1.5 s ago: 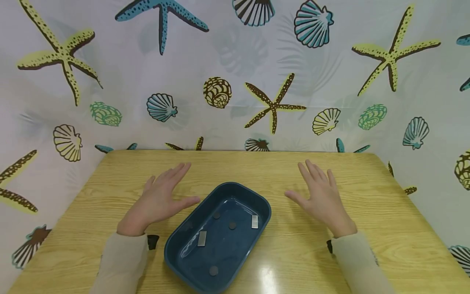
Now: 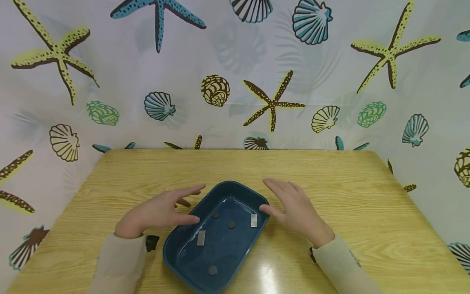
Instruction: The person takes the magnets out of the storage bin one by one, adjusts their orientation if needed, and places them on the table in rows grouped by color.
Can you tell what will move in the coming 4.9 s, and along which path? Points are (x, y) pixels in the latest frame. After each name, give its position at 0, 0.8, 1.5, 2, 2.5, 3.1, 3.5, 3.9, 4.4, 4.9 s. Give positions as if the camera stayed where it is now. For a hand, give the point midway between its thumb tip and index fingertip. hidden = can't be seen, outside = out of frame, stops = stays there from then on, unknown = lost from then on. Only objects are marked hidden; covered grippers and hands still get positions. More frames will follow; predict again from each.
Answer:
dark blue plastic storage bin: (217, 235) (216, 235) (219, 232) (222, 226) (225, 225) (226, 225) (226, 225) (226, 225) (227, 221) (230, 214)
round black magnet: (213, 270) (213, 270) (213, 264) (211, 257) (212, 254) (211, 254) (212, 254) (211, 254) (210, 248) (209, 240)
round black magnet: (231, 225) (231, 225) (234, 221) (237, 218) (241, 218) (241, 218) (241, 219) (241, 218) (242, 217) (245, 214)
left hand: (194, 195) (194, 202) (197, 197) (197, 191) (197, 192) (183, 199) (179, 207) (180, 205) (182, 198) (185, 189)
right hand: (248, 189) (245, 195) (249, 193) (252, 192) (254, 194) (253, 194) (251, 192) (253, 191) (255, 191) (258, 190)

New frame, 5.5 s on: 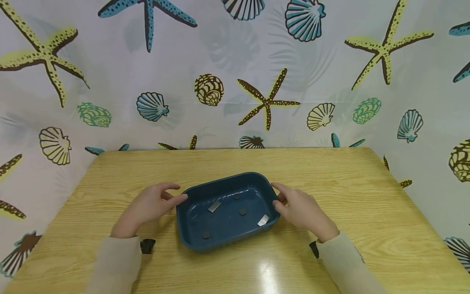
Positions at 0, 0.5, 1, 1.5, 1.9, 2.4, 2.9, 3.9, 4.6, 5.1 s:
round black magnet: (206, 234) (205, 235) (205, 234) (202, 229) (201, 228) (195, 228) stops
left hand: (178, 187) (178, 200) (180, 199) (178, 193) (177, 192) (173, 190) stops
right hand: (257, 189) (256, 188) (255, 189) (255, 190) (253, 191) (250, 194) (249, 185) (211, 194) (192, 204) (186, 212)

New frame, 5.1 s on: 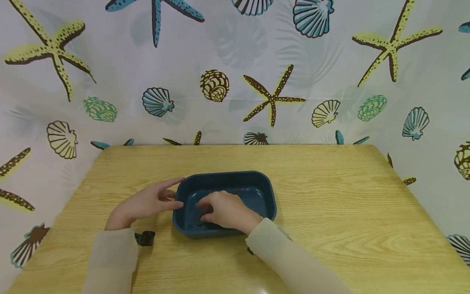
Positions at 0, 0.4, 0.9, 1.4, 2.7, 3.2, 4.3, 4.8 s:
round black magnet: (200, 222) (200, 222) (199, 222) (199, 221) (199, 213) (211, 201) (257, 175) (273, 174)
right hand: (191, 207) (189, 211) (189, 215) (190, 215) (192, 207) (203, 199) (241, 176) (257, 173)

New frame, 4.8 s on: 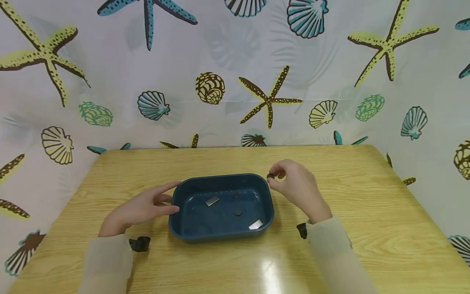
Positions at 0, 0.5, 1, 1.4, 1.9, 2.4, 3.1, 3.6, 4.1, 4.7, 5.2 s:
round black magnet: (270, 176) (280, 180) (281, 186) (282, 188) (284, 192) stops
right hand: (254, 175) (263, 178) (264, 182) (264, 185) (266, 190) (269, 185) (267, 179) (258, 179) (248, 183) (234, 190) (226, 196)

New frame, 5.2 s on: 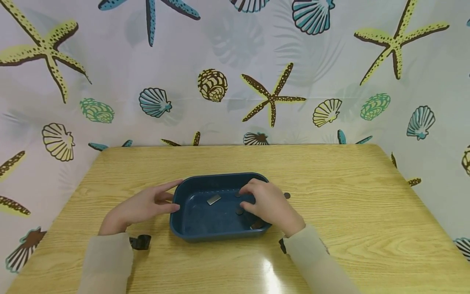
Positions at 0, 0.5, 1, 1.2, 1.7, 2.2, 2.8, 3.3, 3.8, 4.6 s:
round black magnet: (239, 212) (239, 212) (239, 212) (239, 212) (239, 211) (237, 208) (236, 203) (238, 199) (243, 193) (255, 186)
right hand: (227, 195) (225, 197) (224, 199) (225, 202) (226, 206) (225, 204) (224, 199) (226, 194) (230, 190) (242, 185)

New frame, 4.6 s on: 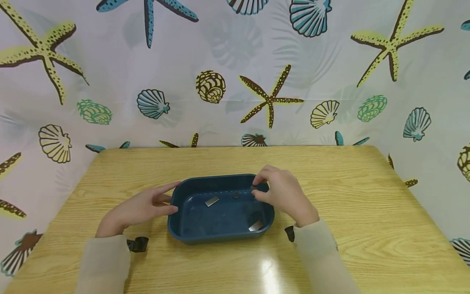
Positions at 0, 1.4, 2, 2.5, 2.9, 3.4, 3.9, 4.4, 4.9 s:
round black magnet: (253, 187) (279, 180) (292, 178) (301, 179) (305, 181) (308, 187) (307, 193) stops
right hand: (240, 186) (263, 178) (274, 176) (282, 177) (286, 179) (287, 184) (287, 190) (287, 191) (287, 185)

